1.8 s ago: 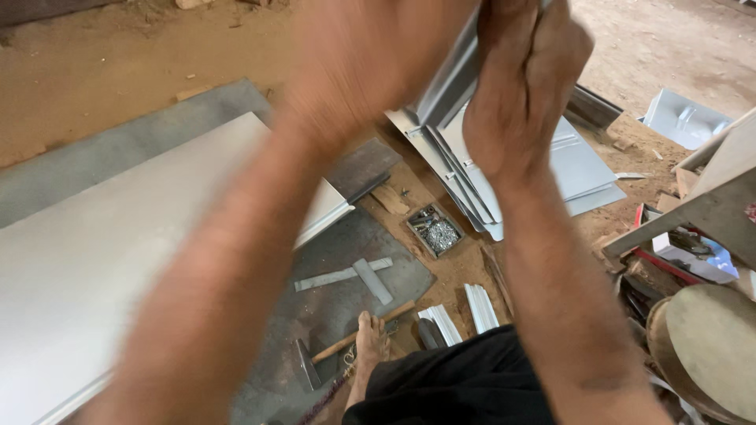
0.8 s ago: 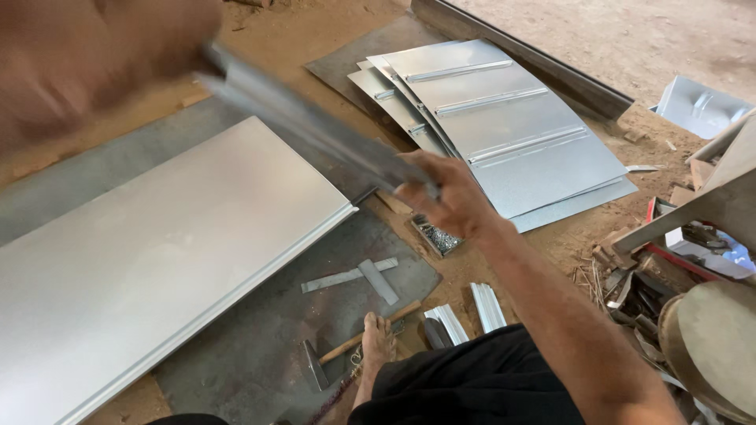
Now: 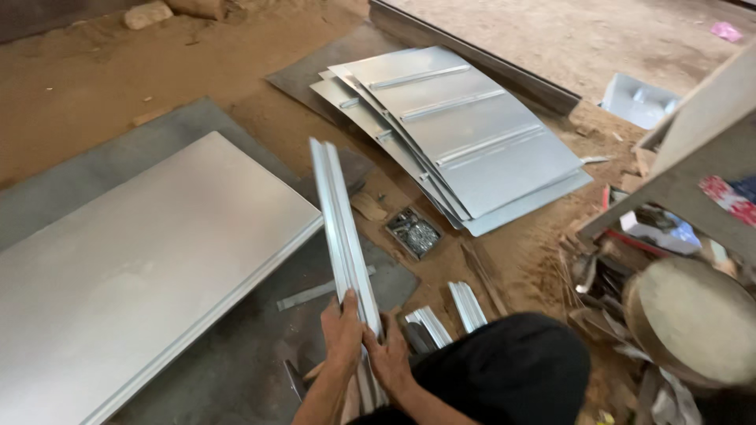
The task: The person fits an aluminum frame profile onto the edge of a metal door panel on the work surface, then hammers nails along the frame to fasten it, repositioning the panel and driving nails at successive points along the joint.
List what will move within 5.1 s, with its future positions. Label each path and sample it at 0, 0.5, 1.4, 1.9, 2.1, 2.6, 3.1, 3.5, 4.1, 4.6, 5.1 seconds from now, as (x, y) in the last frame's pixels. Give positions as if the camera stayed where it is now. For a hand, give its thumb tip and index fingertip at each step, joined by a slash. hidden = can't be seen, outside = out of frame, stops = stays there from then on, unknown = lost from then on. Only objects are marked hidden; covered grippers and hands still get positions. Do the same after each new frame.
ribbed aluminum profile: (348, 254) (338, 270) (347, 313) (311, 312) (320, 311) (334, 318) (295, 294) (311, 320) outside outside outside
ribbed aluminum profile: hidden hidden (393, 326) (616, 350) outside hidden hidden hidden hidden hidden hidden
ribbed aluminum profile: hidden hidden hidden hidden hidden (374, 348) (637, 315) hidden hidden hidden hidden
left hand: (351, 291)/(352, 293) (360, 308)/(348, 248) (355, 344)/(343, 287) (328, 319)/(307, 285) (335, 318)/(315, 287) (349, 323)/(332, 282) (302, 308)/(298, 290) (335, 359)/(356, 338) outside outside outside
right hand: (360, 328)/(369, 315) (393, 400)/(389, 339) (433, 416)/(412, 389) outside outside (436, 412)/(440, 374) outside (587, 380)/(594, 366) (457, 139)/(222, 388) (266, 238)/outside (147, 309)/outside

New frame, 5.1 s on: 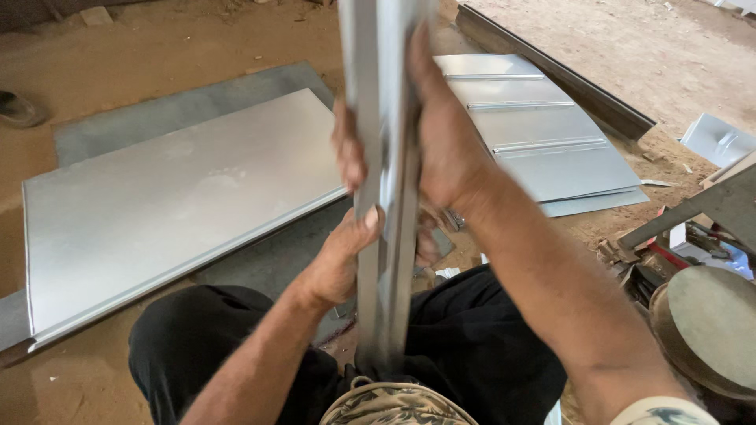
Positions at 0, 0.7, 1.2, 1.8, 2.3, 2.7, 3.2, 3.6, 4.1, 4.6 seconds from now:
ribbed aluminum profile: (384, 177) (375, 113) (370, 81) (278, 58) (209, 137) (197, 184) (226, 159) (237, 160) (253, 156) (254, 152)
wooden-handled hammer: (366, 274) (366, 274) (366, 274) (366, 274) (366, 274) (366, 274) (366, 274) (357, 271) (354, 258) (354, 258)
short flat metal strip: (407, 254) (407, 254) (407, 254) (407, 254) (407, 254) (400, 237) (402, 202) (407, 180) stops
left hand: (377, 230)/(417, 246) (359, 150)/(380, 179) (346, 152)/(367, 168) (283, 111)/(298, 138) (228, 164)/(197, 156) (216, 223)/(174, 219) (246, 181)/(222, 182) (262, 197)/(244, 171) (275, 199)/(268, 173) (274, 197)/(270, 173)
right hand: outside/(351, 97) (447, 6)/(393, 64) outside/(342, 39) (293, 19)/(263, 73) (347, 183)/(360, 179) (394, 236)/(405, 228) (399, 215)/(407, 203) (390, 263)/(390, 264) (374, 222)/(372, 215) (358, 225)/(352, 218)

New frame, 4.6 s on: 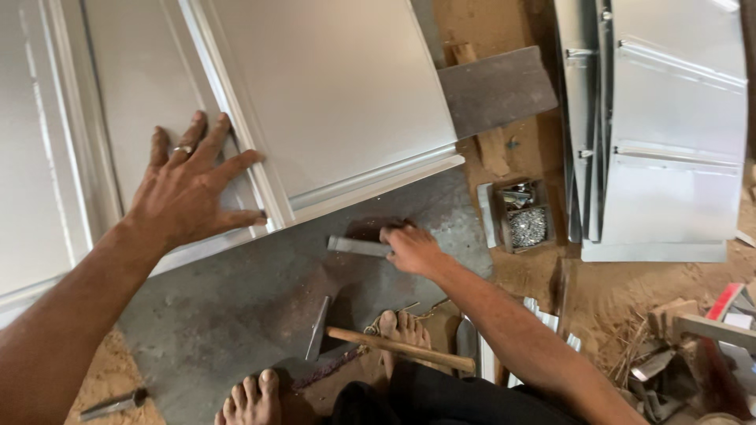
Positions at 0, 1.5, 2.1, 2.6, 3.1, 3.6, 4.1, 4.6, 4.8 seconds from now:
ribbed aluminum profile: (230, 106) (268, 113) (232, 56) (245, 81) (252, 114) (262, 131) (263, 127) (266, 137) (268, 137)
large metal door panel: (159, 94) (159, 94) (159, 94) (159, 94) (159, 94) (159, 94) (199, 142) (155, 178) (150, 174)
long flat metal strip: (372, 248) (368, 148) (369, 157) (370, 161) (380, 237) (457, 195) stops
left hand: (264, 223)/(260, 157) (290, 208)/(286, 137) (289, 214)/(282, 148) (297, 226)/(285, 153) (259, 209)/(272, 175) (257, 211)/(276, 174) (263, 207)/(278, 170) (265, 203)/(279, 168) (254, 195)/(268, 155)
right hand: (387, 256)/(381, 235) (380, 139)/(363, 134) (376, 156)/(357, 144) (377, 161)/(357, 148) (408, 229)/(405, 212) (520, 228)/(520, 217) (568, 242)/(566, 240) (400, 229)/(396, 229) (326, 209)/(333, 214)

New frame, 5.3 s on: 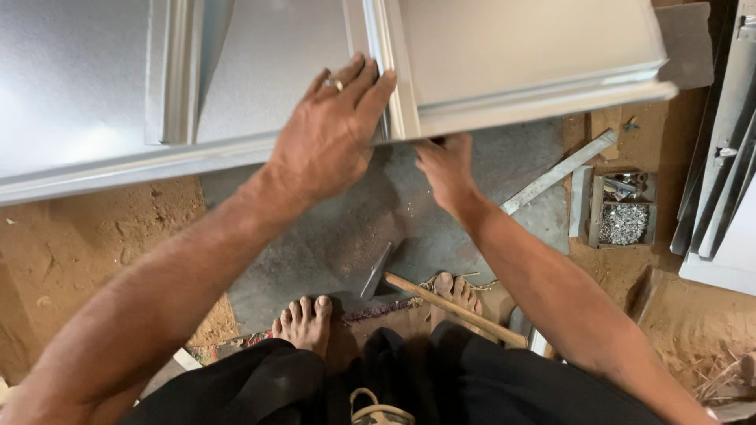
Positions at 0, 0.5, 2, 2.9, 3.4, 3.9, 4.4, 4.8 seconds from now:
ribbed aluminum profile: (384, 53) (372, 65) (372, 45) (370, 23) (379, 63) stops
large metal door panel: (283, 59) (251, 45) (251, 45) (251, 45) (251, 45) (251, 45) (260, 59) (268, 31)
wooden-handled hammer: (433, 300) (429, 281) (446, 128) (613, 172) (420, 297) (427, 293) stops
small steel punch: (206, 282) (206, 282) (206, 282) (206, 282) (206, 282) (200, 256) (309, 158) (279, 110)
left hand: (359, 120)/(383, 74) (365, 142)/(381, 109) (368, 139)/(379, 108) (369, 139)/(379, 110) (219, 203)/(212, 196) (220, 261)/(218, 246) (293, 140)/(295, 148) (260, 109)/(263, 110)
right hand: (405, 126)/(408, 136) (439, 296)/(447, 282) (474, 177)/(481, 207) (473, 167)/(482, 182) (453, 301)/(460, 308) (450, 261)/(445, 260) (420, 206)/(416, 201) (365, 120)/(368, 123)

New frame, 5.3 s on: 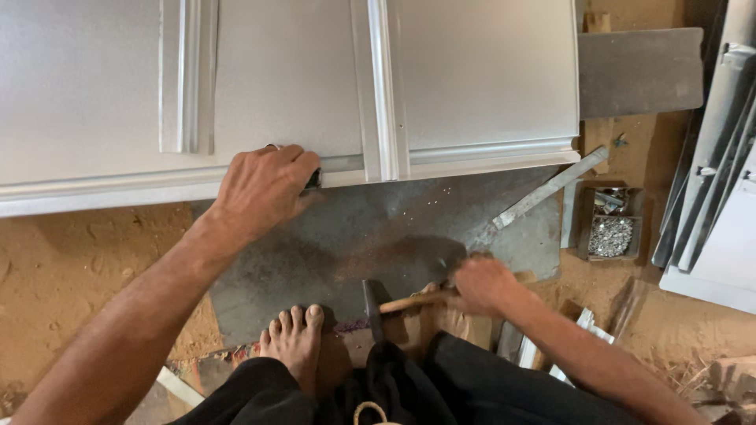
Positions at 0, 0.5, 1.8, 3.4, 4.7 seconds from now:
ribbed aluminum profile: (189, 71) (189, 71) (189, 71) (175, 23) (383, 60)
large metal door panel: (272, 77) outside outside (314, 66) (448, 60)
wooden-handled hammer: (419, 300) (413, 271) (473, 144) (436, 331) (436, 331)
long flat metal strip: (550, 187) (550, 187) (550, 187) (550, 187) (511, 238)
small steel punch: (312, 178) (371, 11) (319, 56) hidden (379, 139)
left hand: (315, 187)/(299, 171) (394, 38)/outside (339, 38)/(341, 41) (325, 310)/(311, 285) (392, 174)/(394, 119)
right hand: (442, 300)/(466, 293) (445, 285)/(455, 291) (475, 197)/(485, 207) (455, 308)/(456, 309) (522, 274)/(516, 268)

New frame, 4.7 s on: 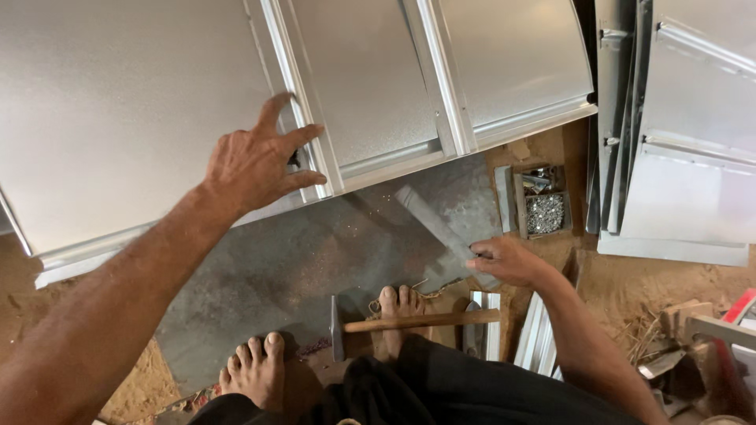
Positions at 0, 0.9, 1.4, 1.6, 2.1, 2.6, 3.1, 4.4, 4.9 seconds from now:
ribbed aluminum profile: (295, 89) (243, 91) (223, 60) (217, 47) (215, 50) (245, 84) (253, 96) (255, 97) (249, 86)
large metal door panel: (272, 94) (272, 94) (272, 94) (272, 94) (272, 94) (267, 106) (271, 104) (243, 94) (243, 94)
wooden-handled hammer: (396, 322) (396, 322) (396, 322) (396, 322) (396, 322) (396, 322) (396, 322) (328, 162) (324, 144)
long flat metal strip: (443, 230) (348, 145) (395, 249) (418, 267) stops
small steel punch: (295, 159) (245, 172) (244, 174) (247, 173) (261, 195) (262, 169) (270, 175) (274, 184) hidden
left hand: (321, 191)/(315, 139) (280, 209)/(271, 140) (282, 206)/(267, 141) (282, 204)/(268, 140) (240, 202)/(263, 144) (226, 170)/(262, 124) (237, 176)/(268, 131) (253, 178)/(263, 141) (257, 175)/(264, 142)
right hand: (465, 262)/(461, 258) (409, 119)/(409, 113) (455, 242)/(457, 236) (506, 272)/(494, 260) (528, 277)/(540, 284) (309, 184)/(310, 186) (320, 187)/(325, 204) (355, 192)/(382, 201) (347, 189)/(366, 217)

